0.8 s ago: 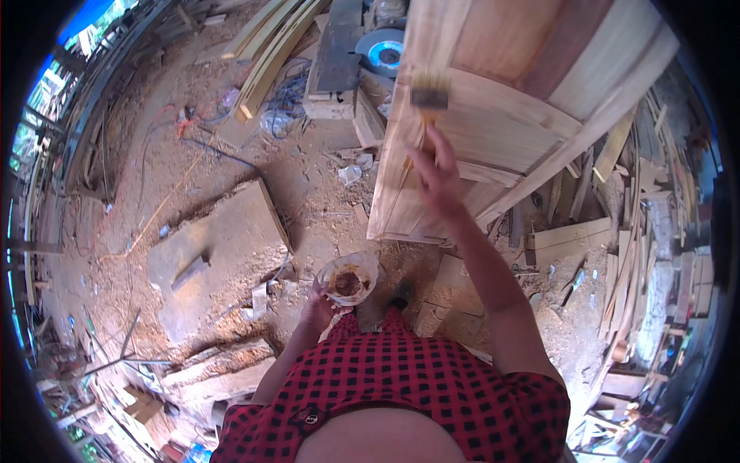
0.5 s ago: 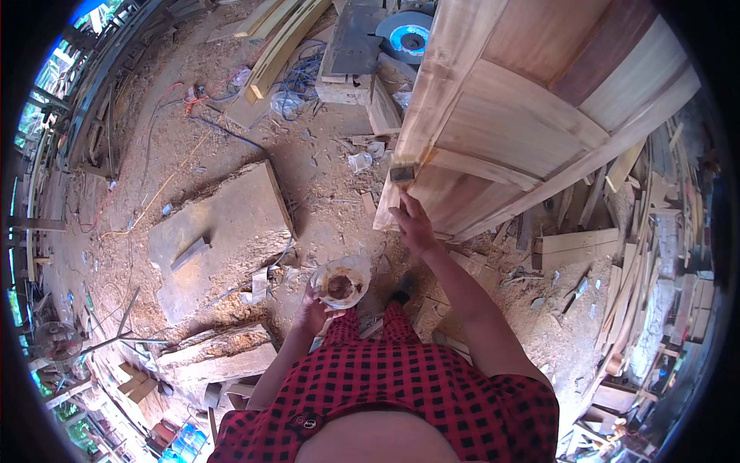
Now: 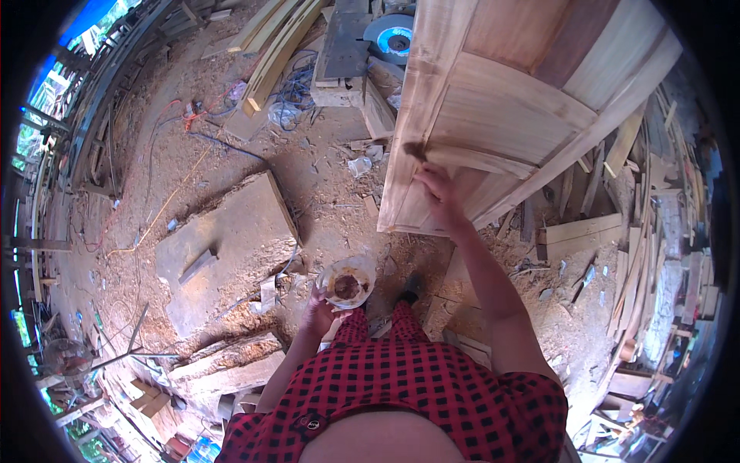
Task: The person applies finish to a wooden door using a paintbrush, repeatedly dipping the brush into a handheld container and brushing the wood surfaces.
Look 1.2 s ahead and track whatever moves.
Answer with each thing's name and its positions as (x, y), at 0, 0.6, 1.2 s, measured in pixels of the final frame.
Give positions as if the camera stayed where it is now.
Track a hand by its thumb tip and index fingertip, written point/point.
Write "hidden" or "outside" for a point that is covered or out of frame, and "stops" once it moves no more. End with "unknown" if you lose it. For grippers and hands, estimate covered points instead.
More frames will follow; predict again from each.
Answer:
wooden-handled paintbrush: (417, 154) (420, 172) (534, 179)
clear plastic container of brown finish: (347, 284) (352, 287) (385, 288)
left hand: (322, 294)/(329, 280) (325, 285)/(338, 279) (360, 283)/(373, 279)
right hand: (422, 187)/(417, 179) (422, 203)/(421, 195) (522, 206)/(525, 199)

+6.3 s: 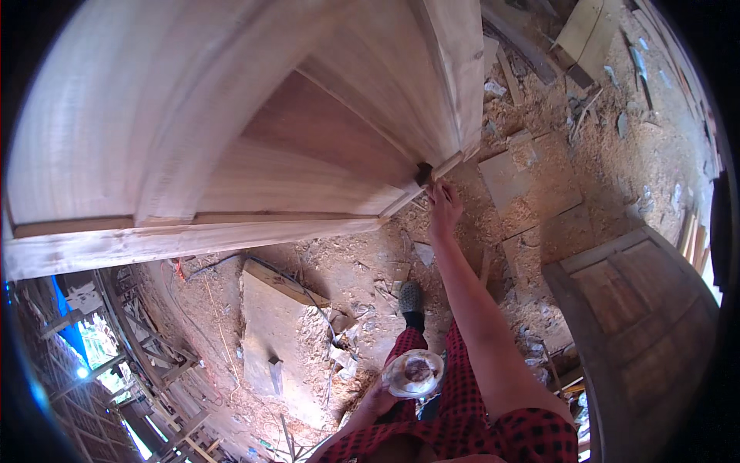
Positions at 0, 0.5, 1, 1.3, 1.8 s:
wooden-handled paintbrush: (425, 177) (333, 151) (421, 202) (421, 187) (350, 148)
right hand: (435, 185)/(435, 180) (414, 209)/(406, 183) (439, 216)/(439, 210) (443, 197)/(444, 192) (425, 202)/(415, 182)

